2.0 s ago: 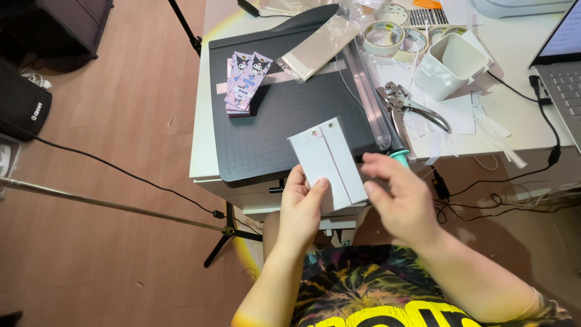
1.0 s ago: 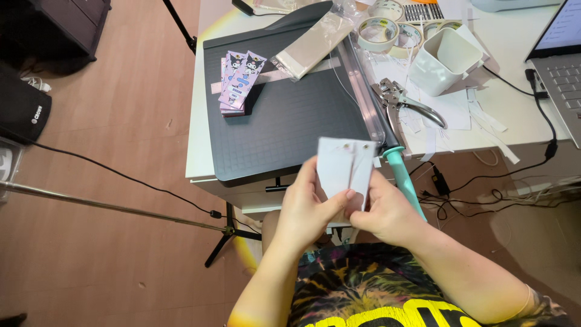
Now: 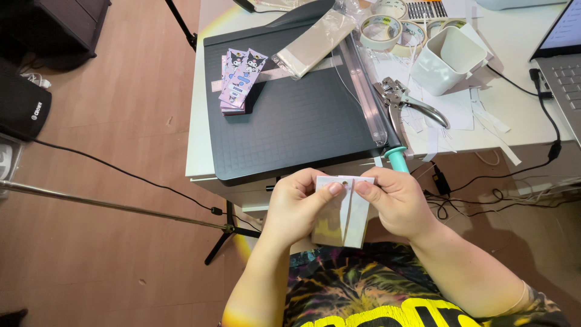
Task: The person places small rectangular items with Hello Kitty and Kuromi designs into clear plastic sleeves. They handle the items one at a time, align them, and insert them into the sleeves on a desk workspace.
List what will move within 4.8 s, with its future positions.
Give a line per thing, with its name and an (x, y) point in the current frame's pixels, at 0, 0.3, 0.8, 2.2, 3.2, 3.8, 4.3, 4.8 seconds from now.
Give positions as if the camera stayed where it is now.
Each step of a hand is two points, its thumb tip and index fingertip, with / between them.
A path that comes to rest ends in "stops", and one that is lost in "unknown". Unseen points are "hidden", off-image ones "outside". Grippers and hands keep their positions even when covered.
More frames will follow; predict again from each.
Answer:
Hello Kitty cards in clear sleeve: (342, 210) (344, 218) (345, 169) (346, 162) (334, 171) (325, 182) (336, 182) (331, 176)
left hand: (338, 184)/(334, 186) (327, 179)/(337, 184) (327, 189)/(326, 161) (328, 195)/(330, 189) (340, 209)/(307, 171) (338, 216)/(301, 166) (321, 208)/(320, 183) (330, 208)/(316, 173)
right hand: (358, 178)/(356, 193) (360, 181)/(355, 198) (323, 206)/(326, 191) (345, 200)/(346, 182) (345, 208)/(339, 175) (355, 226)/(344, 194) (349, 210)/(346, 173) (346, 205)/(345, 167)

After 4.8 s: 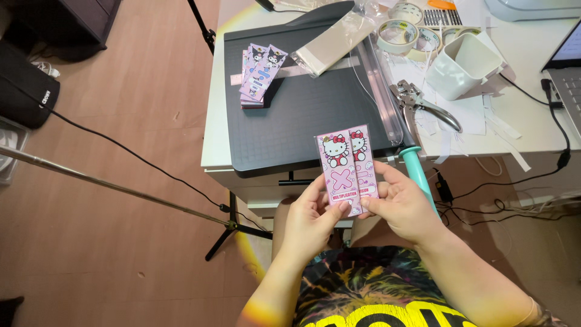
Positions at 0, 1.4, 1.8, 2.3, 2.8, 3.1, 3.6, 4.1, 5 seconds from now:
Hello Kitty cards in clear sleeve: (348, 172) (331, 70) (338, 79) (342, 86) (340, 94) (318, 75) (309, 69) (325, 98) (327, 113)
left hand: (347, 202)/(333, 168) (314, 93)/(314, 77) (329, 92)/(333, 85) (334, 100)/(339, 88) (334, 101)/(336, 91) (310, 81)/(310, 73) (302, 75)/(301, 70) (319, 82)/(315, 84) (323, 85)/(319, 94)
right hand: (361, 201)/(361, 164) (341, 69)/(339, 65) (339, 69)/(339, 62) (354, 57)/(350, 50) (347, 56)/(346, 54) (335, 84)/(335, 76) (326, 95)/(328, 95) (337, 71)/(342, 82) (336, 83)/(331, 81)

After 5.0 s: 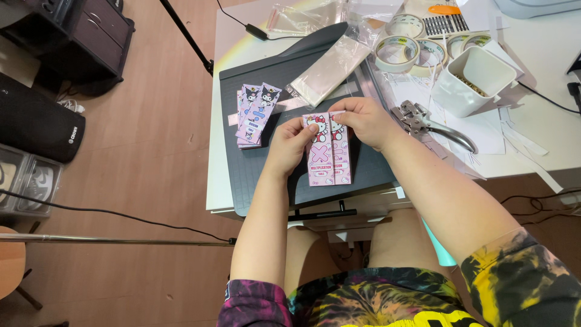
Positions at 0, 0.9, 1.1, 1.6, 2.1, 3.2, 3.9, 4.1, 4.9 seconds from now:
Hello Kitty cards in clear sleeve: (328, 148) (336, 117) (328, 110) (322, 105) (319, 130) (318, 103) (315, 104) (314, 103) (314, 109)
left hand: (320, 121)/(317, 129) (331, 130)/(325, 137) (323, 125)/(320, 131) (316, 116)/(316, 124) (294, 110)/(291, 116) (331, 126)/(322, 125) (327, 127)/(320, 120) (327, 127)/(319, 121) (317, 120)/(311, 112)
right hand: (335, 116)/(329, 114) (352, 86)/(350, 73) (351, 85)/(354, 69) (333, 111)/(332, 88) (327, 130)/(319, 109) (331, 104)/(331, 91) (336, 105)/(334, 95) (337, 105)/(334, 95) (324, 128)/(325, 117)

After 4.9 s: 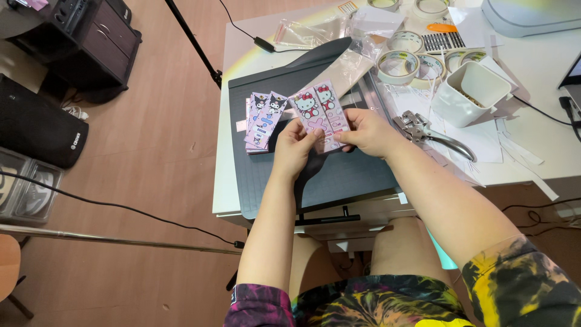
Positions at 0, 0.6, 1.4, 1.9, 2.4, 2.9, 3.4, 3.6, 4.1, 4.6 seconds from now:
Hello Kitty cards in clear sleeve: (320, 117) (323, 138) (323, 135) (329, 148) (331, 154) stops
left hand: (323, 127)/(317, 120) (319, 129)/(315, 115) (320, 130)/(314, 114) (326, 139)/(311, 110) (336, 164)/(343, 154) (336, 163)/(342, 154) (336, 165)/(342, 153) (337, 166)/(334, 141) (331, 166)/(325, 148) (335, 178)/(324, 148)
right hand: (329, 136)/(330, 126) (346, 114)/(337, 103) (329, 121)/(333, 111) (337, 126)/(335, 106) (350, 180)/(344, 168) (348, 173)/(351, 170) (359, 189)/(363, 187) (359, 178)/(358, 172) (362, 180)/(357, 168) (359, 188)/(358, 178)

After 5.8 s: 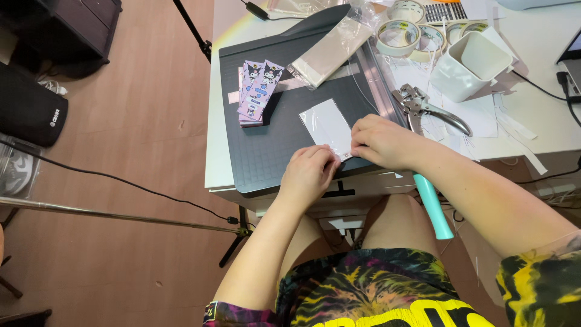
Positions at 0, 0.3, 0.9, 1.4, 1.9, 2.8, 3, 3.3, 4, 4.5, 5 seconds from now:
Hello Kitty cards in clear sleeve: (329, 131) (327, 131) (327, 127) (331, 125) (332, 124) (332, 145) (333, 153) (349, 179) (321, 120) (250, 61) (227, 39)
left hand: (337, 163)/(332, 163) (333, 158)/(328, 163) (330, 157)/(319, 160) (324, 153)/(300, 146) (345, 173)/(343, 144) (330, 177)/(333, 171) (335, 171)/(335, 159) (337, 147)/(332, 153) (320, 144)/(319, 137) (257, 107)/(256, 102) (223, 65)/(223, 62)
right hand: (351, 155)/(358, 151) (349, 152)/(359, 150) (346, 149)/(358, 150) (346, 148)/(365, 141) (350, 146)/(365, 139) (347, 173)/(341, 159) (348, 163)/(341, 152) (353, 142)/(351, 149) (326, 135)/(334, 139) (328, 115)/(327, 108) (327, 127)/(327, 120)

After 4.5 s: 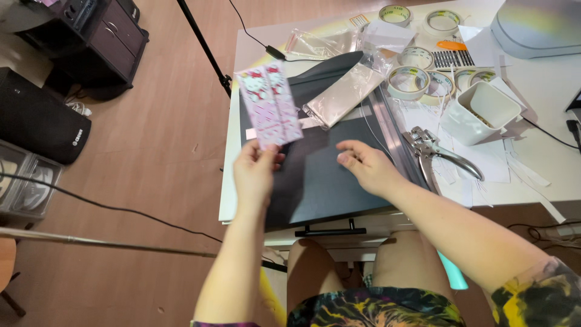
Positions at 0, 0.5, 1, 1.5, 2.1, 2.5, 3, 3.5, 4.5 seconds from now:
Hello Kitty cards in clear sleeve: (269, 105) (246, 79) (258, 72) stops
pack of clear plastic sleeves: (346, 94) (346, 94) (346, 94) (346, 94) (349, 92) (365, 114) (361, 124) stops
left hand: (273, 146)/(272, 141) (241, 102)/(242, 99) (244, 87)/(244, 89) (323, 86)/(321, 78) (341, 116)/(345, 99) (351, 136)/(353, 128) (381, 132)/(375, 130) (397, 138)/(393, 140) (387, 129)/(383, 135)
right hand: (340, 155)/(339, 147) (339, 166)/(339, 159) (337, 165)/(336, 161) (333, 171)/(336, 164) (390, 116)/(385, 111) (419, 110)/(423, 106) (409, 123)/(411, 123) (426, 122)/(413, 135) (415, 141)/(413, 141)

